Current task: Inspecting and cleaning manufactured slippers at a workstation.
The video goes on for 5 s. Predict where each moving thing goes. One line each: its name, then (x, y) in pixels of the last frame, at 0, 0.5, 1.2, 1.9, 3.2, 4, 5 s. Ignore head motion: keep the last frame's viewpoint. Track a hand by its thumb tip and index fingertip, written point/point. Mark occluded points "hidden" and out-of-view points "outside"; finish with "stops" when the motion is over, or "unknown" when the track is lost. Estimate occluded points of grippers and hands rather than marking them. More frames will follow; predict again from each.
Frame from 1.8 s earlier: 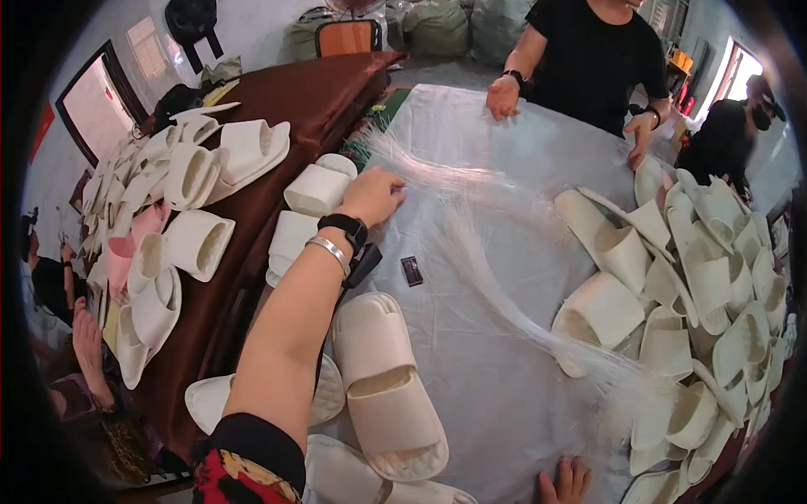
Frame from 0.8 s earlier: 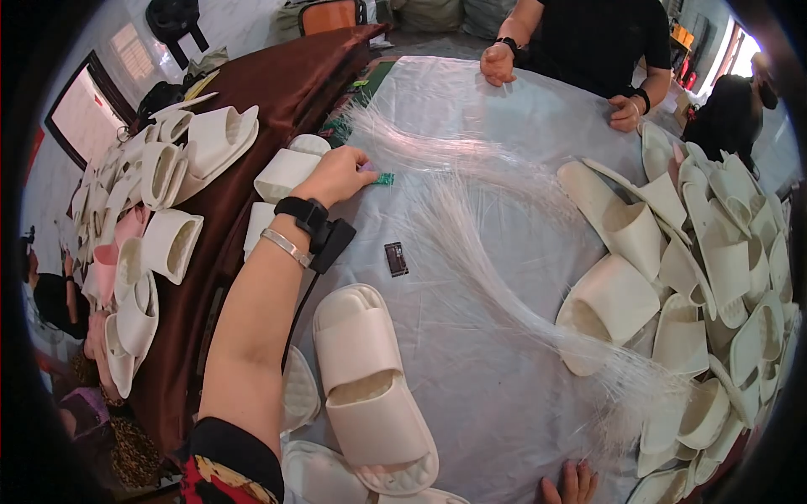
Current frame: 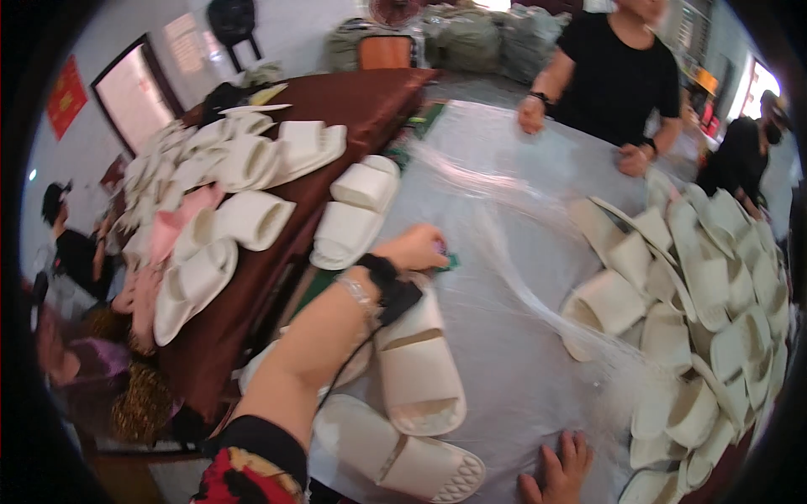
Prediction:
small green tag: (450, 262) (440, 225) (169, 236) (177, 216) hidden hidden hidden
small black tag: (440, 249) (423, 217) hidden hidden hidden hidden hidden
left hand: (447, 262)/(443, 252) (433, 229)/(430, 223) (166, 235)/(166, 234) (171, 218)/(169, 217) (396, 150)/(398, 151) (421, 133)/(422, 131) (420, 159)/(414, 159)
right hand: (527, 478)/(546, 447) (538, 469)/(556, 439) (539, 468)/(557, 438) (536, 472)/(554, 443) (524, 500)/(533, 476) (538, 478)/(554, 451) (536, 484)/(557, 458)

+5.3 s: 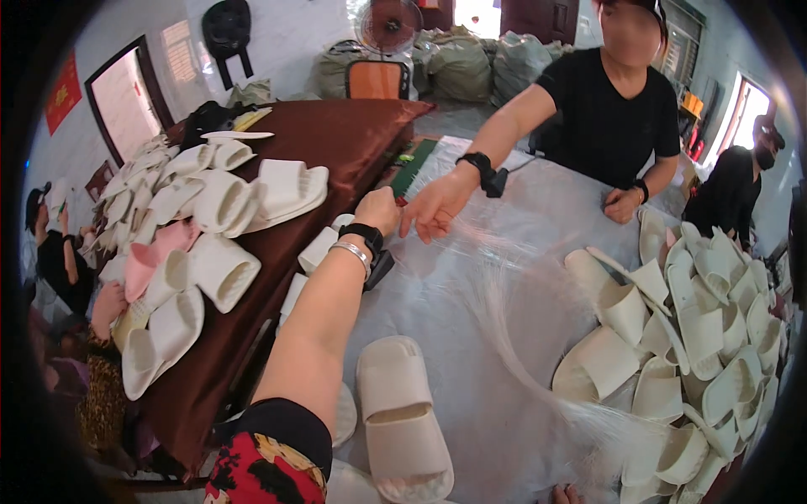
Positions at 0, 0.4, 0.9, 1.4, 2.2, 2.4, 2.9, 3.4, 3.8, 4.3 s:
bunch of green tags: (400, 202) (278, 198) (123, 206) hidden hidden hidden hidden hidden hidden hidden
white slipper (left foot): (353, 486) (353, 486) (353, 486) (353, 486) (353, 486) (353, 486) (353, 486) (362, 490) (400, 499) (405, 496)
white slipper (left foot): (260, 430) (260, 430) (260, 430) (260, 430) (260, 430) (260, 430) (268, 426) (264, 461) stops
white slipper (right foot): (343, 413) (343, 413) (343, 413) (343, 413) (343, 413) (343, 413) (320, 396) (277, 417) stops
left hand: (401, 205)/(391, 204) (227, 126)/(233, 129) (119, 361)/(110, 357) (85, 201)/(72, 191) (176, 306)/(172, 286) (200, 339)/(198, 323) (317, 418)/(300, 399) (357, 486)/(335, 452) outside/(412, 488) outside/(409, 486)
right hand: outside/(544, 502) outside/(549, 489) (541, 497)/(557, 477) (546, 487)/(562, 468) (545, 486)/(560, 471) (539, 488)/(560, 468) outside outside outside outside

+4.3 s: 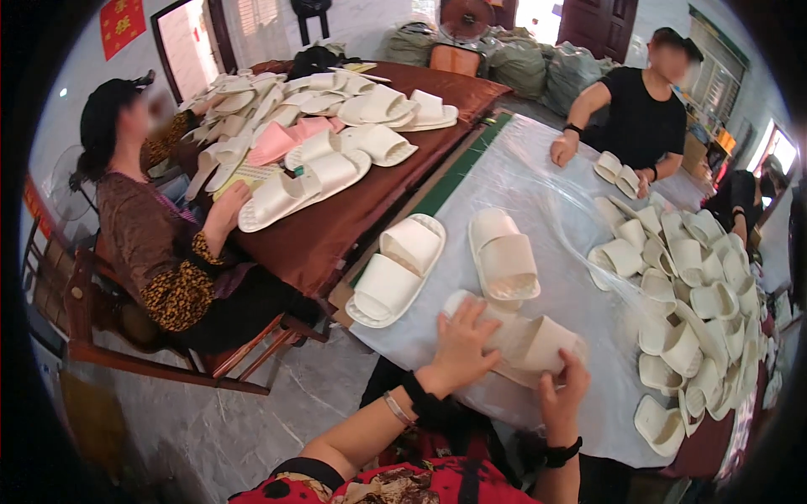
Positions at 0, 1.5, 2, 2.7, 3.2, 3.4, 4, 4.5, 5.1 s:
white slipper (left foot): (492, 330) (478, 332) (480, 337) (482, 339) (481, 342) (481, 339) (490, 358) (494, 360) (506, 378)
white slipper (right foot): (545, 349) (518, 364) (518, 364) (518, 364) (518, 364) (518, 364) (530, 363) (533, 364) (533, 369)
thin clear plastic tie: hidden hidden hidden hidden (500, 432) (505, 436) (499, 381) (499, 364) (502, 350)
left hand: (494, 353)/(494, 323) (464, 332)/(477, 311) (465, 331)/(477, 310) (458, 330)/(471, 307) (453, 335)/(464, 310) (454, 332)/(464, 306) (455, 349)/(460, 325) (497, 299)/(483, 290) (507, 292)/(501, 292)
right hand: (544, 383)/(561, 356) (553, 356)/(558, 364) (513, 400)/(517, 397) (510, 427)/(518, 429) (508, 432)/(514, 432) (508, 447)/(517, 447) (503, 389)/(510, 394) (504, 385)/(509, 387) (493, 443)/(489, 421)

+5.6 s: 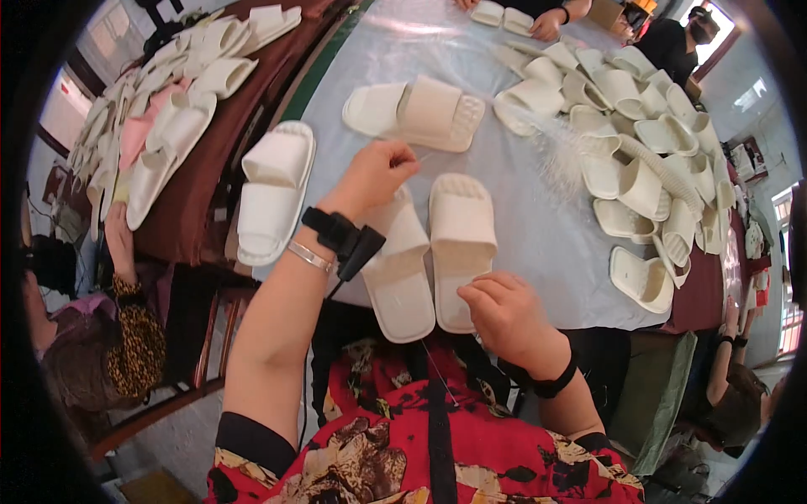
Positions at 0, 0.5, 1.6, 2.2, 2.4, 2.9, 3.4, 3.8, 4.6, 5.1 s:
thin clear plastic tie: (419, 164) (396, 169) (469, 210) (481, 241) (480, 238) (476, 237) (451, 217) (439, 197) (426, 236) (428, 242)
left hand: (416, 170)/(409, 169) (397, 173)/(392, 174) (465, 205)/(457, 201) (479, 221)/(475, 231) (476, 220)/(475, 228) (471, 229)/(464, 231) (448, 212)/(440, 210) (431, 193)/(425, 189) (415, 249)/(408, 245) (416, 249)/(412, 245)
right hand: (474, 310)/(465, 294) (453, 369)/(424, 352) (492, 286)/(499, 294) (480, 262)/(487, 268) (481, 257)/(488, 264) (475, 264)/(489, 260) (472, 269)/(487, 265) (467, 230)/(472, 218) (443, 238)/(443, 232) (441, 244)/(442, 238)

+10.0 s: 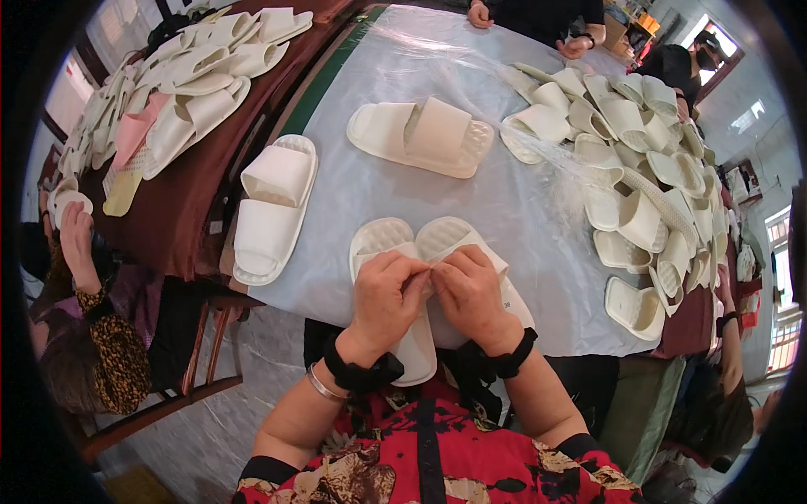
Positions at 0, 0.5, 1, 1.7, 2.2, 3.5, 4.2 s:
white slipper (left foot): (395, 302) (403, 323) (415, 319) hidden hidden hidden hidden
white slipper (right foot): (473, 275) (476, 290) (459, 271) hidden hidden hidden hidden
white slipper (left foot): (267, 233) (267, 233) (267, 233) (267, 233) (263, 234) (402, 316) (362, 313)
white slipper (right foot): (280, 171) (280, 171) (280, 171) (280, 171) (278, 177) (486, 287) (512, 295)
left hand: (421, 273)/(422, 268) (397, 272)/(397, 261) (395, 279)/(398, 271) (262, 237)/(256, 226) (282, 235)/(241, 201) (458, 320)/(452, 276) (345, 308)/(357, 264)
right hand: (437, 278)/(437, 272) (483, 266)/(492, 260) (434, 305)/(449, 296) (643, 217)/(645, 209) (539, 270)/(543, 263) (482, 297)/(502, 258) (516, 279)/(502, 247)

